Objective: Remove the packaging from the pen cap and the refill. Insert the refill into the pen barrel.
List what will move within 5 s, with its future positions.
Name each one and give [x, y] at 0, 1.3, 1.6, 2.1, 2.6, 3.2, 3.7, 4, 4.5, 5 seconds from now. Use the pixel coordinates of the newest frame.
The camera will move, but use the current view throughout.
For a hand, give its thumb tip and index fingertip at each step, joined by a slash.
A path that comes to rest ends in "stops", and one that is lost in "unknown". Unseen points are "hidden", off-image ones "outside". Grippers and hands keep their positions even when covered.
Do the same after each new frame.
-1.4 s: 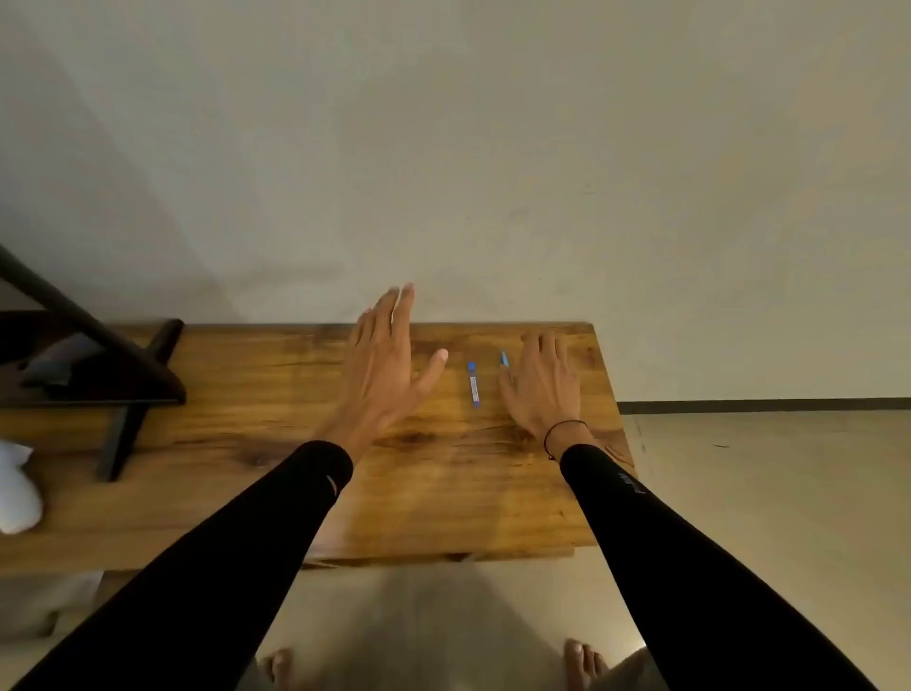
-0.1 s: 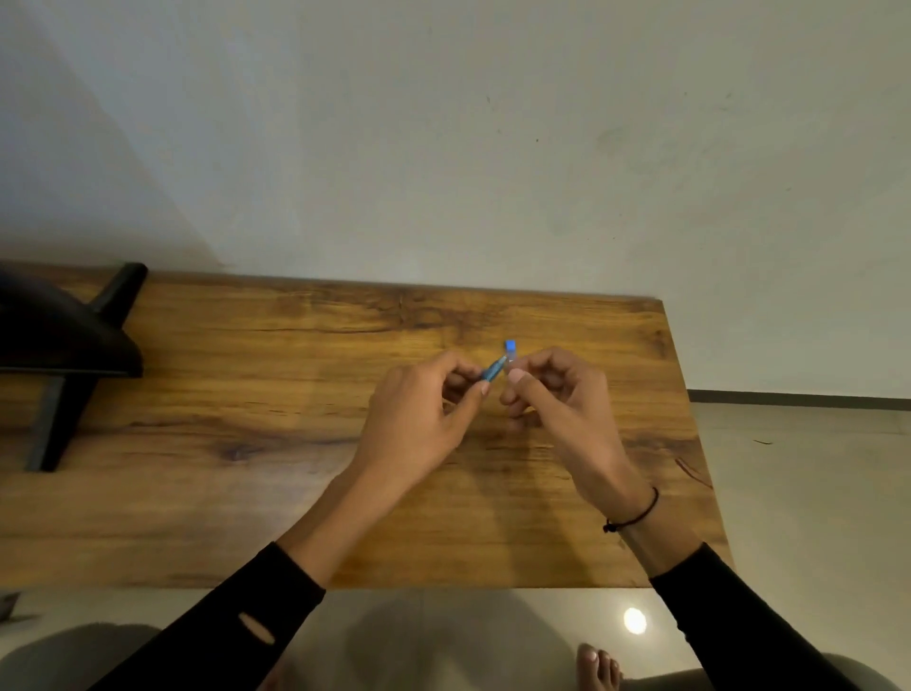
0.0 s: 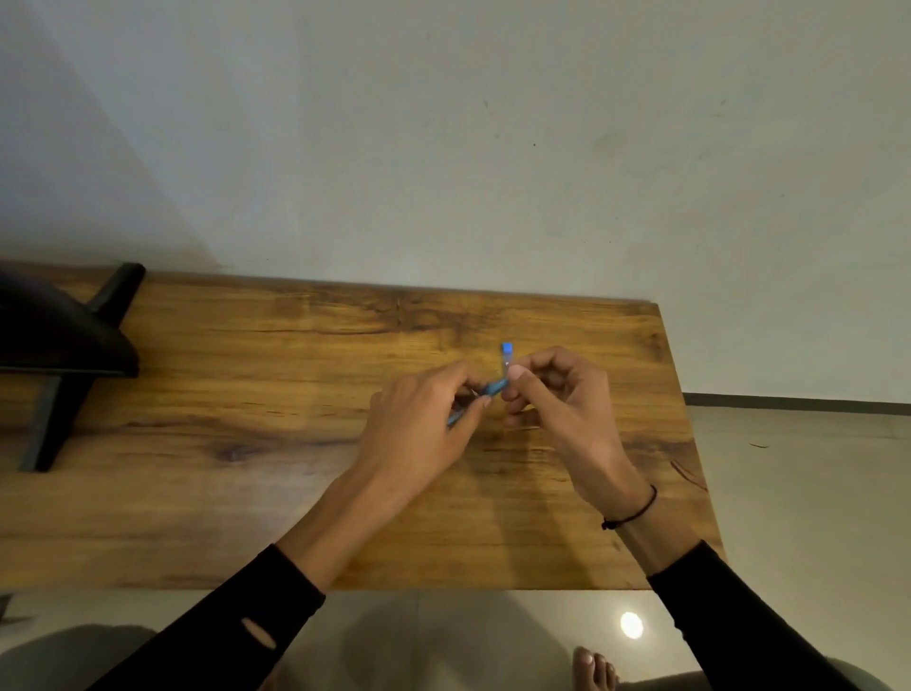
blue mechanical pencil: [480, 398] [478, 396] [479, 400] [475, 400] [461, 392] [401, 432] stops
clear lead refill tube: [508, 365] [508, 365] [508, 365] [508, 365] [508, 365] [500, 379] [492, 398] [511, 405] [532, 382] [478, 393]
small blue refill tube cap: [507, 348] [507, 348] [507, 348] [507, 348] [507, 348] [481, 350] [470, 370] [471, 375] [486, 412] [475, 415]
left hand: [486, 394]/[487, 386] [485, 389]/[483, 382] [490, 390]/[488, 383] [474, 393]/[472, 389] [465, 382]/[458, 367] [464, 338]/[464, 350] [469, 362]/[470, 378] [469, 361]/[470, 380] [486, 389]/[484, 401] [318, 300]/[463, 278]
right hand: [514, 369]/[512, 372] [519, 369]/[520, 372] [521, 369]/[520, 377] [578, 396]/[590, 412] [543, 366]/[555, 378] [506, 391]/[519, 397] [499, 415]/[515, 414] [515, 417]/[530, 420] [538, 393]/[553, 399] [489, 401]/[498, 398]

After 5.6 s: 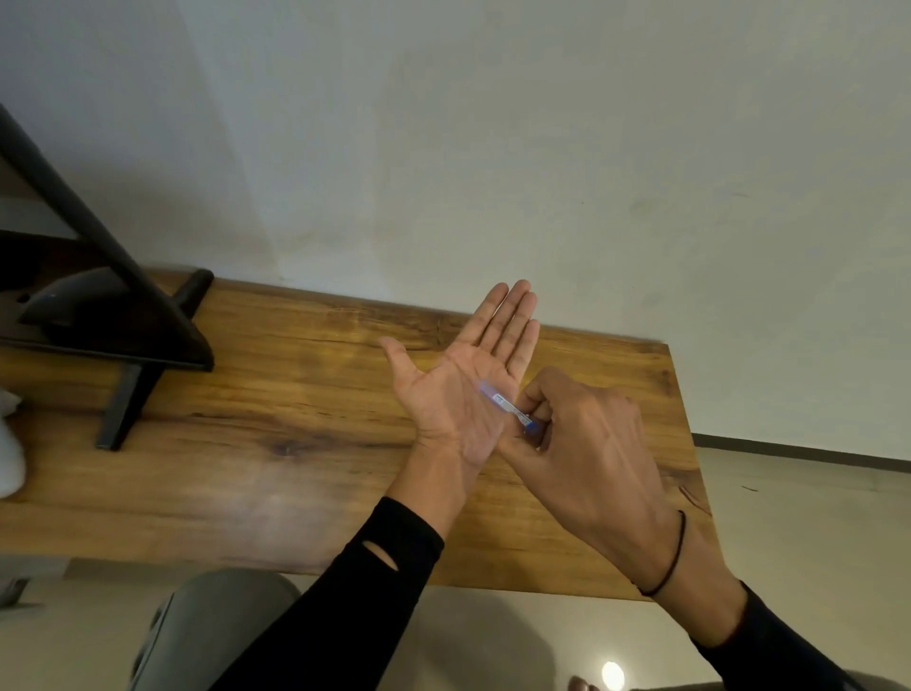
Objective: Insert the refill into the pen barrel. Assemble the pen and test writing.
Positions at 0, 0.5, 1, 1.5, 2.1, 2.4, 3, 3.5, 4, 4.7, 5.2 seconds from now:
blue mechanical pencil: [505, 421] [505, 421] [505, 421] [505, 421] [505, 421] [505, 421] [505, 421] [545, 379] [825, 317] [835, 314] [794, 328]
clear lead refill tube: [508, 406] [526, 407] [554, 397] [549, 439] stops
thin pencil lead: [464, 370] [476, 377] [457, 368] [464, 378] [487, 380] [499, 385] hidden hidden [662, 219] [634, 243] [627, 253]
left hand: [385, 320]/[513, 295] [398, 323]/[521, 301] [358, 310]/[481, 280] [372, 310]/[496, 286] [401, 309]/[520, 292] [420, 319]/[538, 302] [499, 347]/[487, 349] [512, 377]/[508, 382] [586, 335]/[600, 340] [589, 329]/[596, 332] [588, 333]/[593, 337]
right hand: [507, 421]/[520, 418] [527, 413]/[542, 419] [562, 413]/[570, 411] [550, 448]/[561, 452] [530, 390]/[537, 380] [505, 403]/[518, 393] [563, 368]/[562, 374] [580, 354]/[579, 360] [657, 237]/[649, 249] [633, 251]/[630, 259] [625, 263]/[626, 269]

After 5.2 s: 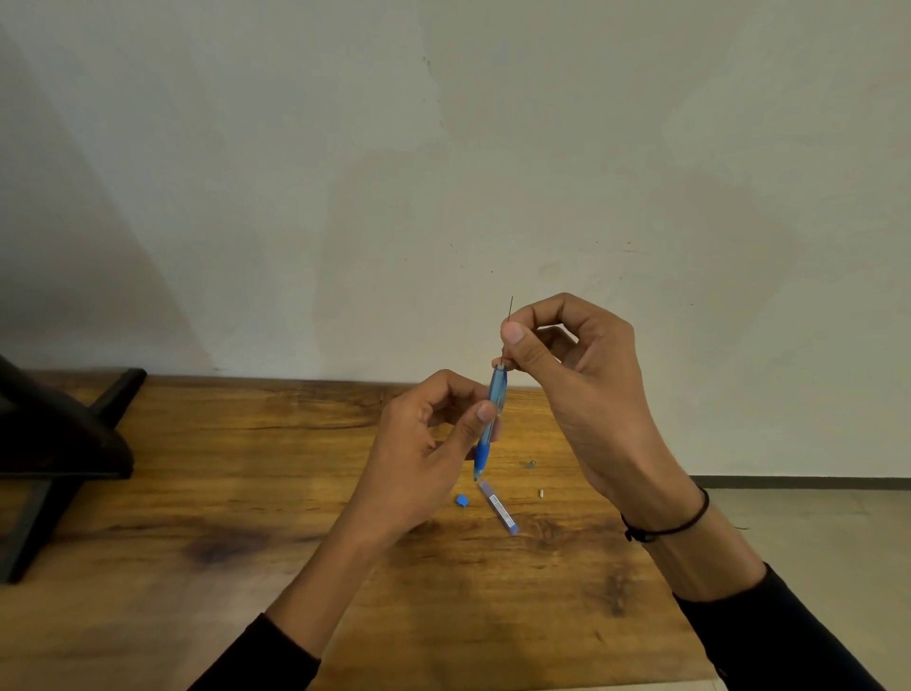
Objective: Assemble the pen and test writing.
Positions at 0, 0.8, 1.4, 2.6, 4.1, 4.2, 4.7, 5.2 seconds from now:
translucent pencil end cap: [528, 464] [528, 464] [528, 464] [528, 464] hidden hidden hidden [507, 379]
tiny white pencil eraser: [541, 493] [541, 493] [541, 493] [508, 385] [493, 371] [490, 372] [493, 372] hidden
left hand: [490, 397]/[494, 401] [479, 397]/[483, 399] [476, 396]/[481, 397] [488, 416]/[496, 416] [478, 407]/[481, 406] [478, 405]/[480, 405] [479, 403]/[481, 399] [480, 411]/[482, 407]
right hand: [509, 328]/[510, 334] [500, 344]/[503, 342] [555, 473]/[546, 477] [525, 380]/[523, 381] [532, 467]/[524, 461] [532, 461]/[527, 464] [521, 351]/[536, 324] [515, 377]/[512, 372]

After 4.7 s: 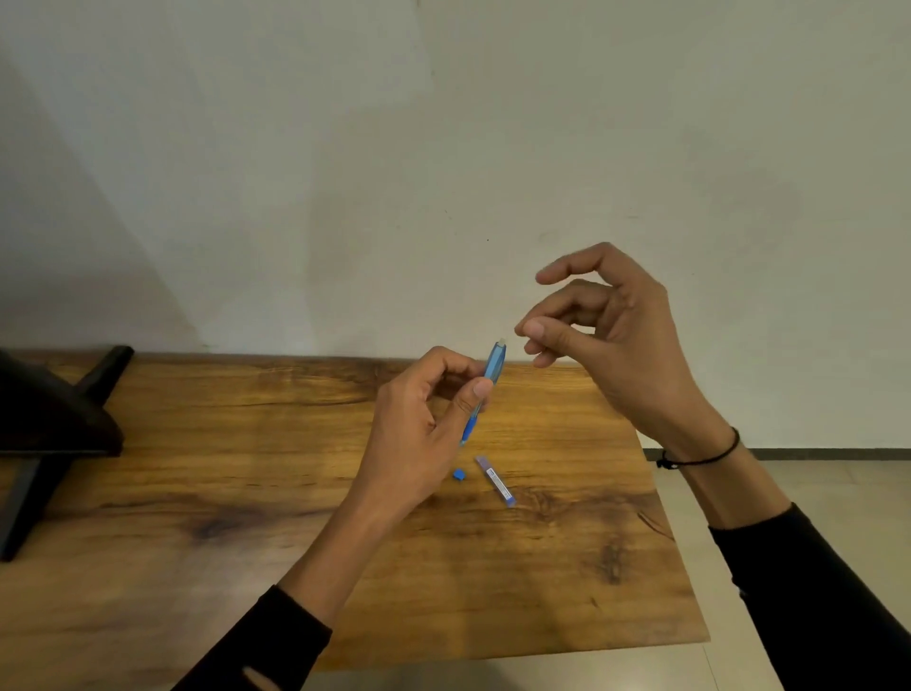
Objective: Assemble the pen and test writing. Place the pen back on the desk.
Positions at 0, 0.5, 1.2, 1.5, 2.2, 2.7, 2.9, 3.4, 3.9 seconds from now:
blue mechanical pencil: [483, 392] [489, 388] [487, 389] [490, 347] [704, 249] [686, 241] [669, 244] [669, 247] [676, 244]
translucent pencil end cap: hidden [514, 351] [517, 304] [518, 284] [815, 142] [791, 121] [767, 127] [766, 127] [776, 125]
left hand: [485, 376]/[486, 372] [486, 385]/[487, 381] [485, 374]/[489, 377] [470, 360]/[484, 359] [416, 271]/[442, 269] [431, 284]/[452, 281] [426, 289]/[446, 283] [428, 292]/[448, 285] [435, 292]/[451, 286]
right hand: [529, 322]/[544, 293] [522, 349]/[519, 344] [504, 346]/[512, 351] [508, 317]/[496, 326] [784, 139]/[777, 215] [755, 119]/[748, 204] [735, 124]/[729, 204] [733, 126]/[724, 206] [742, 123]/[734, 208]

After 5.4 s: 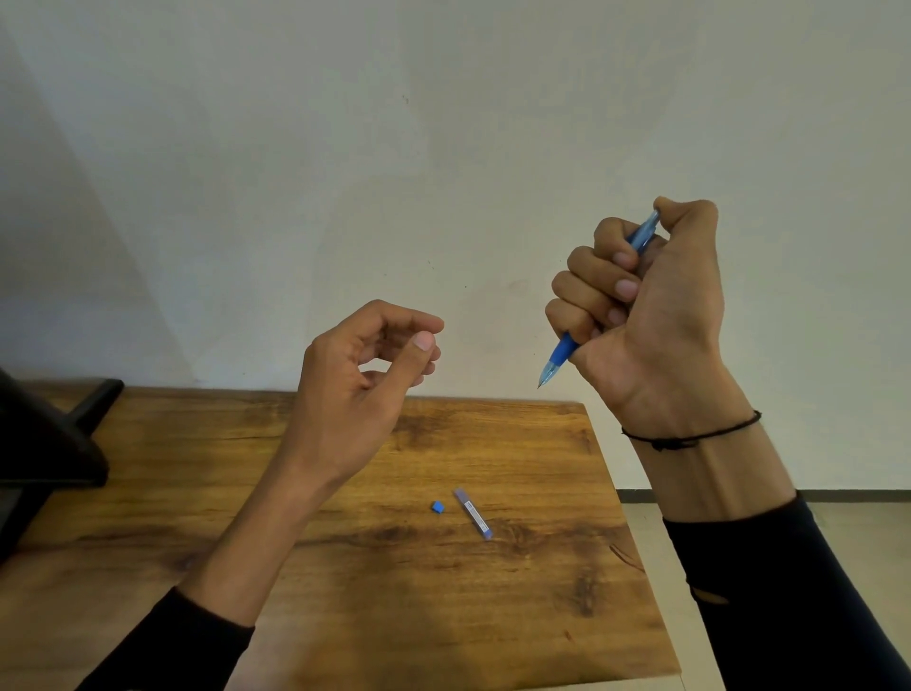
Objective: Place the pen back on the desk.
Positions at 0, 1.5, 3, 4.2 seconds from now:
blue mechanical pencil: [601, 298] [530, 465] hidden [529, 513]
clear lead refill tube: [474, 514] [474, 514] [401, 431] [429, 456]
small blue refill tube cap: [437, 507] [437, 507] [437, 507] [436, 427]
translucent pencil end cap: [656, 215] [513, 412] hidden hidden
left hand: [420, 335]/[431, 327] [415, 349]/[427, 340] [402, 403]/[407, 418] [437, 440]/[440, 442]
right hand: [646, 209]/[636, 270] [515, 415]/[521, 418] [427, 467]/[417, 456] [438, 423]/[439, 419]

